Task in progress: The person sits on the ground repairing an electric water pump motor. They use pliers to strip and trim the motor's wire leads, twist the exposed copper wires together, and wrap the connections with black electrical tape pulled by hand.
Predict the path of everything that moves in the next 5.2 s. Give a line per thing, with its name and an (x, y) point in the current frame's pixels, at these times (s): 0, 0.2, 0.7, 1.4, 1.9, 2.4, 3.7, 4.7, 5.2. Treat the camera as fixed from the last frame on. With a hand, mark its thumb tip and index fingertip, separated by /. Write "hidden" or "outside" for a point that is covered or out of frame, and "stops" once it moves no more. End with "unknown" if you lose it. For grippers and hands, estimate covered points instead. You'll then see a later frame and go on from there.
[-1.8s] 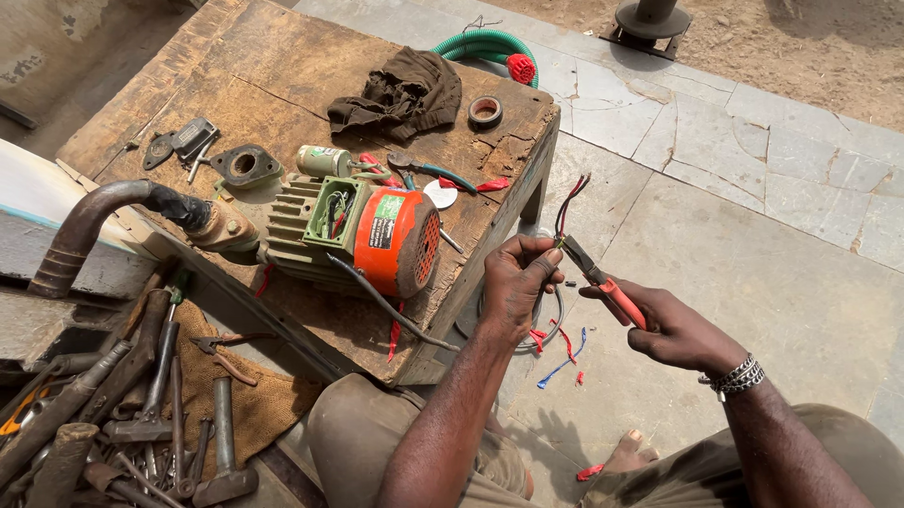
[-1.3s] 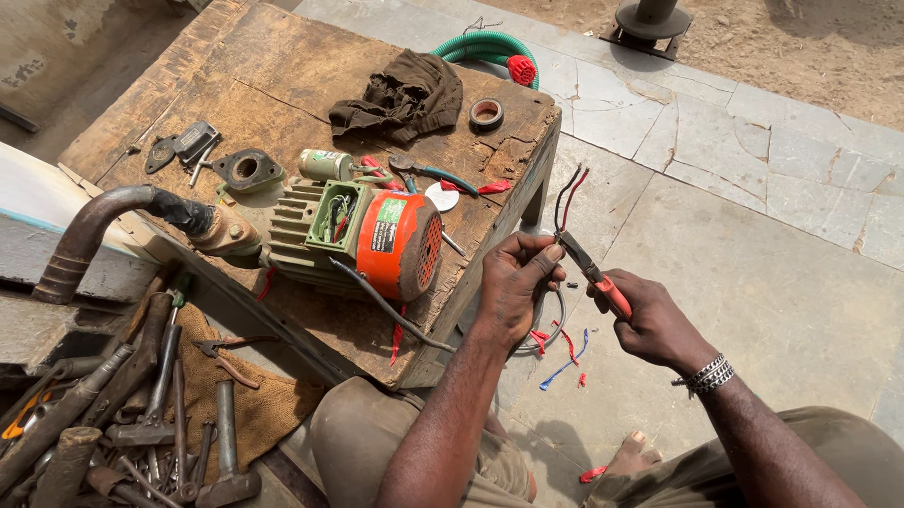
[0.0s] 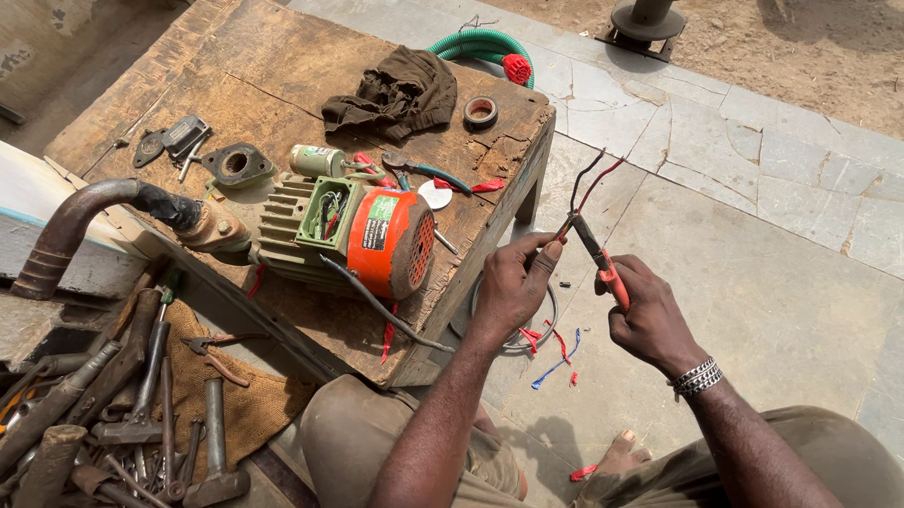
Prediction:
red-handled pliers: (603, 262) (590, 266) (593, 264) (469, 147) stops
roll of black electrical tape: (480, 111) (480, 111) (480, 111) (480, 111) (493, 100) (574, 241) (586, 296) (592, 316) (591, 309)
grey cable with red and black wire leads: (559, 237) (552, 238) (542, 235) (523, 258) (505, 242) (549, 263) (577, 269) (588, 288) (582, 283)
left hand: (557, 247)/(551, 248) (551, 247)/(550, 245) (537, 247)/(544, 250) (513, 269)/(520, 275) (495, 256)/(511, 258) (534, 271)/(539, 265) (569, 276)/(567, 264) (575, 301)/(573, 261) (570, 294)/(571, 283)
right hand: (626, 311)/(606, 288) (614, 312)/(590, 282) (608, 318)/(581, 273) (453, 169)/(466, 156) (435, 107)/(444, 89) (553, 270)/(551, 260) (575, 313)/(582, 298) (607, 294)/(595, 291) (579, 317)/(584, 280)

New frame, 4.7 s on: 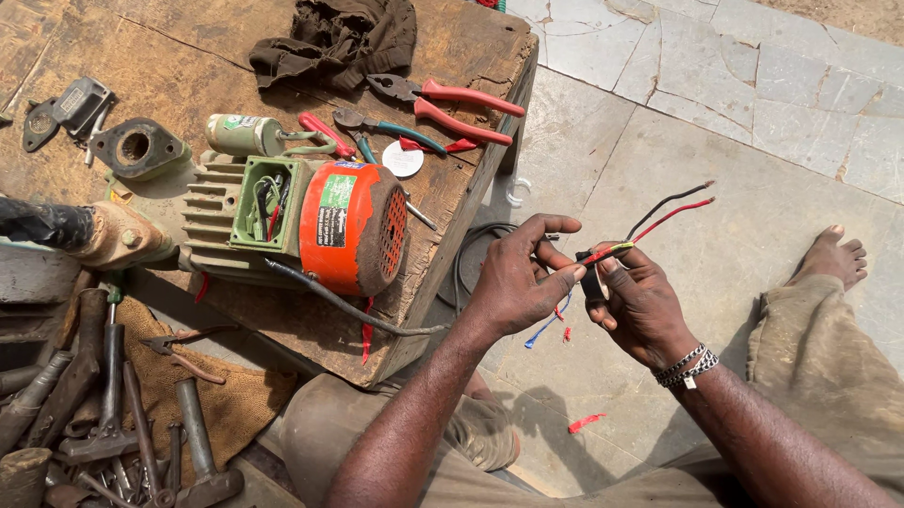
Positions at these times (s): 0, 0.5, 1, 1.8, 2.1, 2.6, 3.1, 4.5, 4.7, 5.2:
roll of black electrical tape: (590, 279) (590, 274) (602, 275) (588, 282) (577, 291) (574, 318) (570, 305) (593, 312) (589, 313) (605, 341)
grey cable with red and black wire leads: (590, 258) (582, 252) (575, 253) (601, 292) (592, 286) (586, 300) (582, 287) (598, 311) (610, 311) (580, 309)
left hand: (577, 275)/(572, 227) (571, 266)/(569, 251) (560, 266)/(563, 252) (594, 309)/(593, 288) (582, 300)/(584, 286) (575, 309)/(583, 295) (569, 297)/(576, 281) (595, 323)/(583, 317) (589, 324)/(595, 296) (572, 318)/(572, 308)
right hand: (610, 260)/(595, 256) (581, 292)/(584, 247) (591, 310)/(657, 258) (614, 305)/(608, 281) (612, 292)/(600, 282) (598, 304)/(589, 291) (594, 293)/(592, 271) (599, 288)/(590, 290) (615, 280)/(606, 275) (590, 332)/(603, 317)

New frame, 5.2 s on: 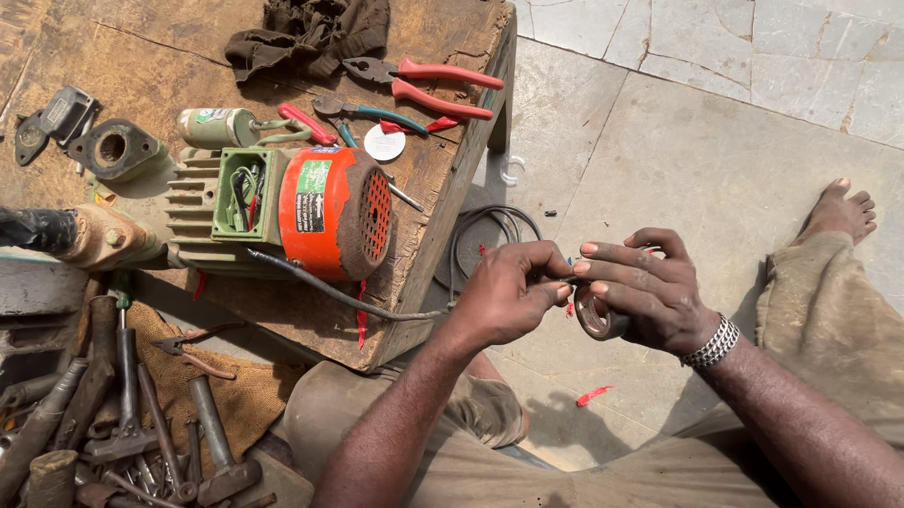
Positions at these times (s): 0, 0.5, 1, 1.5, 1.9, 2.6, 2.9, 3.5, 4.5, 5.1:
roll of black electrical tape: (599, 310) (584, 276) (584, 288) (599, 291) (591, 261) (593, 287) (599, 298) (600, 278) (607, 218) (581, 198)
grey cable with red and black wire leads: (571, 279) (588, 290) (571, 265) (567, 280) (594, 291) (566, 267) (569, 264) (601, 282) (572, 212) (598, 218)
left hand: (563, 289)/(563, 279) (571, 293)/(578, 287) (570, 273)/(569, 253) (557, 290)/(562, 275) (574, 297)/(575, 293) (565, 278)/(570, 264) (564, 275)/(561, 263) (608, 300)/(606, 256) (559, 221)/(560, 210) (586, 229)/(590, 189)
right hand: (581, 302)/(592, 285) (591, 271)/(569, 255) (603, 319)/(591, 255) (582, 312)/(599, 262) (592, 268)/(580, 243) (586, 314)/(581, 290) (576, 317)/(607, 281) (601, 224)/(607, 252) (586, 252)/(615, 183) (600, 191)/(610, 200)

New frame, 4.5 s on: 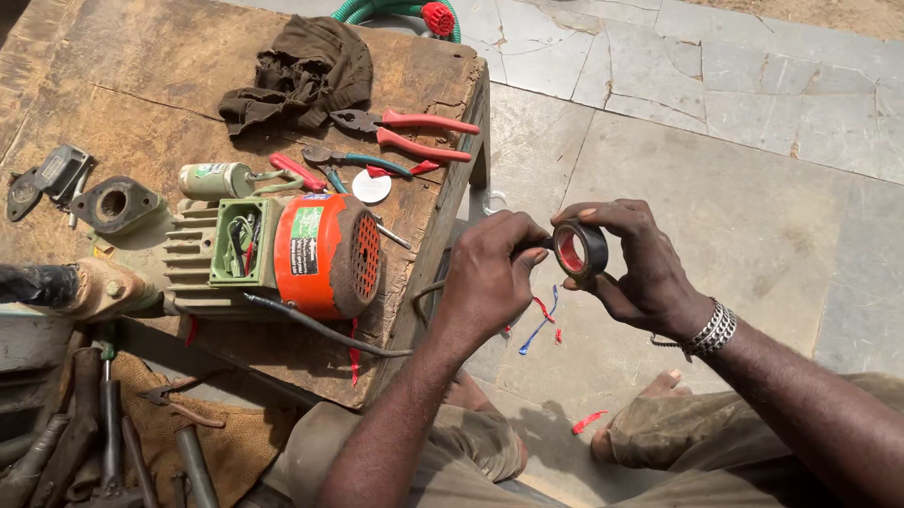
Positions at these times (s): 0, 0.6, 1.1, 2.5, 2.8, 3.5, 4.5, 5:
roll of black electrical tape: (579, 248) (555, 231) (570, 290) (579, 289) (554, 249) (572, 313) (560, 273) (566, 282)
grey cable with red and black wire leads: (548, 244) (571, 249) (567, 262) (585, 264) (571, 280) (574, 280) (573, 271) (571, 279)
left hand: (537, 252)/(536, 243) (562, 259)/(562, 223) (550, 270)/(558, 253) (606, 324)/(575, 259) (564, 243)/(558, 246) (578, 369)/(574, 262) (570, 286)/(560, 256) (559, 284)/(562, 263)
right hand: (564, 280)/(584, 217) (573, 223)/(583, 231) (591, 263)/(575, 250) (596, 261)/(591, 254) (588, 271)/(581, 268) (600, 271)/(587, 272) (584, 267)/(579, 262) (583, 292)/(580, 272)

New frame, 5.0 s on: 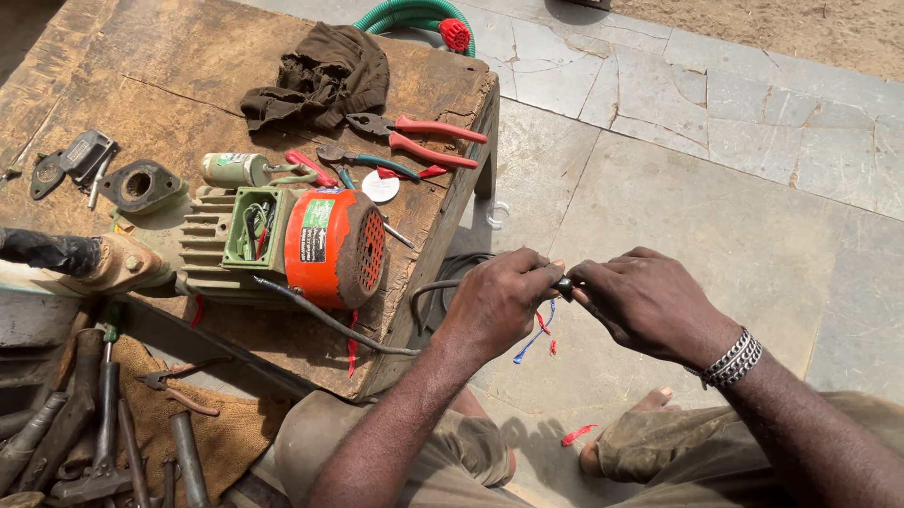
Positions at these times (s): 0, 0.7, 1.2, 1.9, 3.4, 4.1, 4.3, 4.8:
roll of black electrical tape: (562, 288) (545, 261) (556, 259) (598, 251) (560, 311) (601, 286) (587, 308) (582, 323)
grey cable with red and black wire leads: (566, 285) (535, 253) (544, 253) (562, 255) (557, 278) (597, 307) (595, 304) (574, 294)
left hand: (555, 289)/(559, 269) (526, 264)/(528, 244) (542, 261)/(535, 281) (549, 263)/(544, 254) (547, 287)/(550, 278) (590, 317)/(573, 307) (590, 312)/(584, 294) (564, 303)/(572, 292)
right hand: (578, 298)/(576, 279) (662, 227)/(677, 205) (557, 280)/(624, 187) (580, 288)/(648, 245) (570, 318)/(555, 307) (589, 280)/(594, 278) (594, 286)/(608, 294) (591, 300)/(585, 287)

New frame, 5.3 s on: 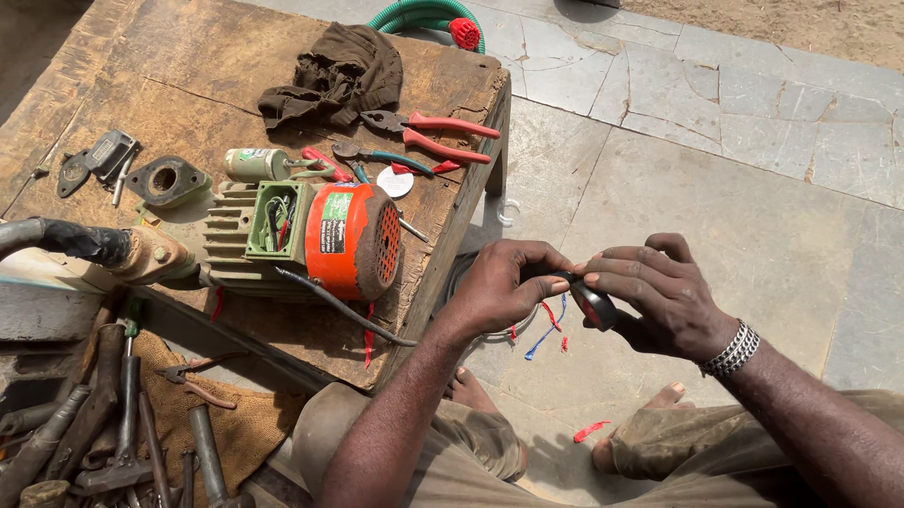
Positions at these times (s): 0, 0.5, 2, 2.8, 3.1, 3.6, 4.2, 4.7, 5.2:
roll of black electrical tape: (593, 305) (599, 265) (583, 317) (581, 289) (576, 314) (553, 263) (556, 250) (557, 259) (564, 249)
grey cable with red and black wire leads: (568, 275) (608, 292) (588, 299) (575, 294) (584, 284) (586, 276) (579, 280) stops
left hand: (566, 286)/(572, 271) (597, 303)/(597, 281) (578, 288)/(568, 247) (575, 260)/(566, 246) (582, 368)/(580, 261) (591, 296)/(556, 264) (585, 263)/(554, 272) (594, 280)/(552, 278) (590, 271)/(539, 232)
right hand: (591, 307)/(585, 280) (605, 255)/(610, 260) (600, 288)/(595, 291) (615, 275)/(600, 285) (607, 269)/(607, 274) (608, 274)/(603, 262) (586, 268)/(592, 265) (589, 297)/(599, 266) (579, 294)/(601, 284)

